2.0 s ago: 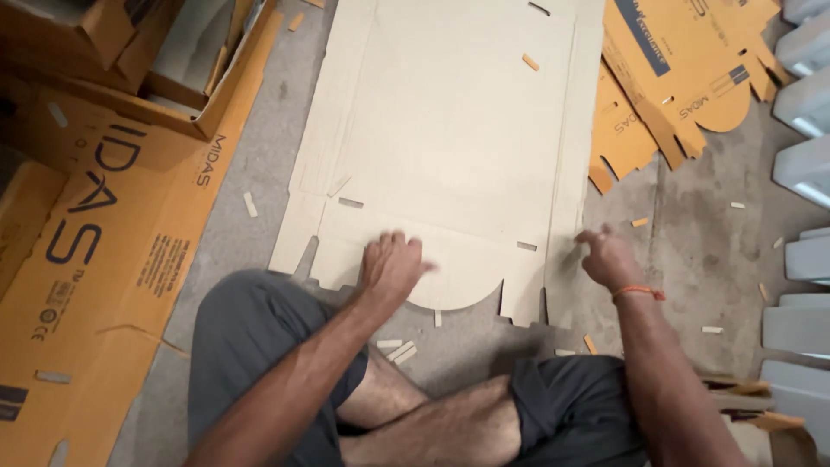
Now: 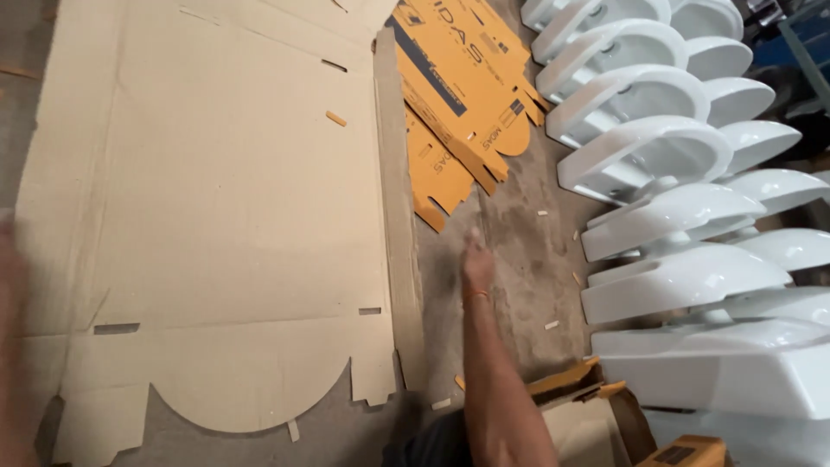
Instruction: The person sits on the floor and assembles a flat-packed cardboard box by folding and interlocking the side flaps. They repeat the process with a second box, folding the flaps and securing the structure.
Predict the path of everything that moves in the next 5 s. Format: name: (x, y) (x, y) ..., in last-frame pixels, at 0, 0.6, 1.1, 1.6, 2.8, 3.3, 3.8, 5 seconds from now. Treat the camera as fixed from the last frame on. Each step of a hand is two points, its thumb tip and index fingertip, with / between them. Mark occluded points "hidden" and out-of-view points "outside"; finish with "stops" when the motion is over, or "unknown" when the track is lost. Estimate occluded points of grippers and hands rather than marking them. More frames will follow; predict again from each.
die-cut cardboard box blank, cream inside and orange outside: (240, 188) (247, 191) (280, 192) (267, 227) (249, 167) (207, 152) (231, 141) (231, 169)
left hand: (59, 230)/(25, 238) (73, 231)/(46, 239) (208, 216)/(151, 173) (193, 173)/(170, 178) (148, 462)/(140, 324) (114, 323)/(63, 282) (158, 276)/(72, 231) (301, 295)/(243, 268)
right hand: (469, 231)/(468, 254) (401, 238)/(415, 232) (345, 235)/(383, 199) (329, 191)/(366, 163) (322, 396)/(308, 339) (342, 292)/(361, 259) (288, 296)/(336, 249) (417, 294)/(417, 292)

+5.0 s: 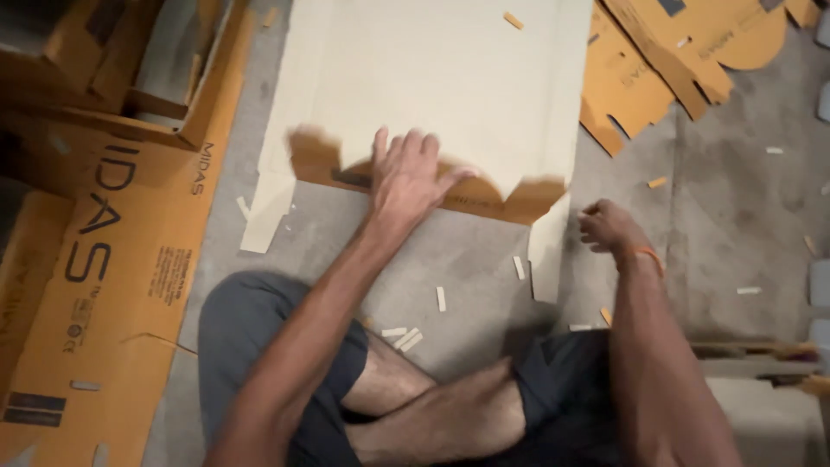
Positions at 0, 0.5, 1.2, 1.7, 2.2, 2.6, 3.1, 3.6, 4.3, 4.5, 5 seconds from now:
die-cut cardboard box blank, cream inside and orange outside: (434, 71) (419, 98) (423, 101) (419, 109) (417, 115) (422, 123) (418, 130) (421, 134) (414, 138) (418, 134) (428, 125)
left hand: (474, 171)/(433, 149) (430, 295)/(417, 273) (421, 282)/(418, 263) (425, 284)/(422, 268) (283, 170)/(258, 153) (294, 195)/(297, 180) (292, 171)/(302, 170) (321, 179)/(324, 176) (309, 196)/(316, 193) (301, 187)/(309, 172) (332, 161)/(299, 166)
right hand: (578, 219)/(578, 220) (558, 216)/(552, 212) (531, 211)/(534, 208) (520, 212)/(541, 212) (534, 219)/(539, 212) (534, 218)/(541, 217) (528, 217)/(534, 209) (523, 223)/(524, 219) (520, 271)/(521, 234) (531, 231)/(533, 225) (525, 184)/(549, 199)

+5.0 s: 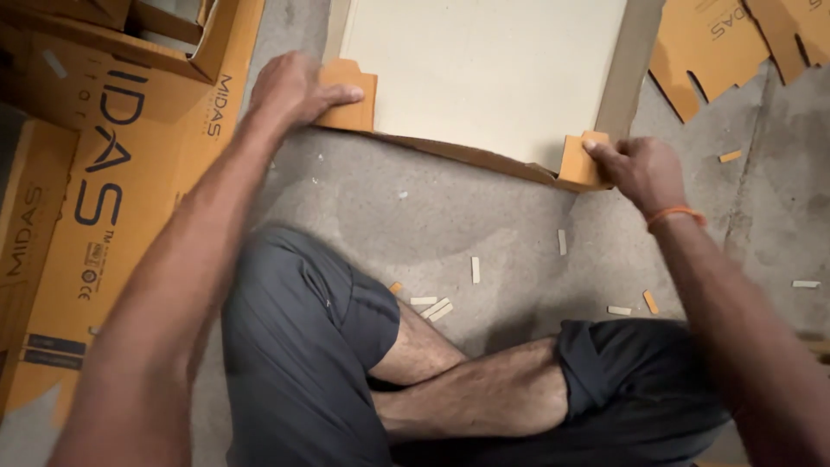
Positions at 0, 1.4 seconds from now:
left hand: (360, 96)/(319, 99) (375, 185)/(366, 106)
right hand: (591, 145)/(612, 164) (550, 196)/(563, 172)

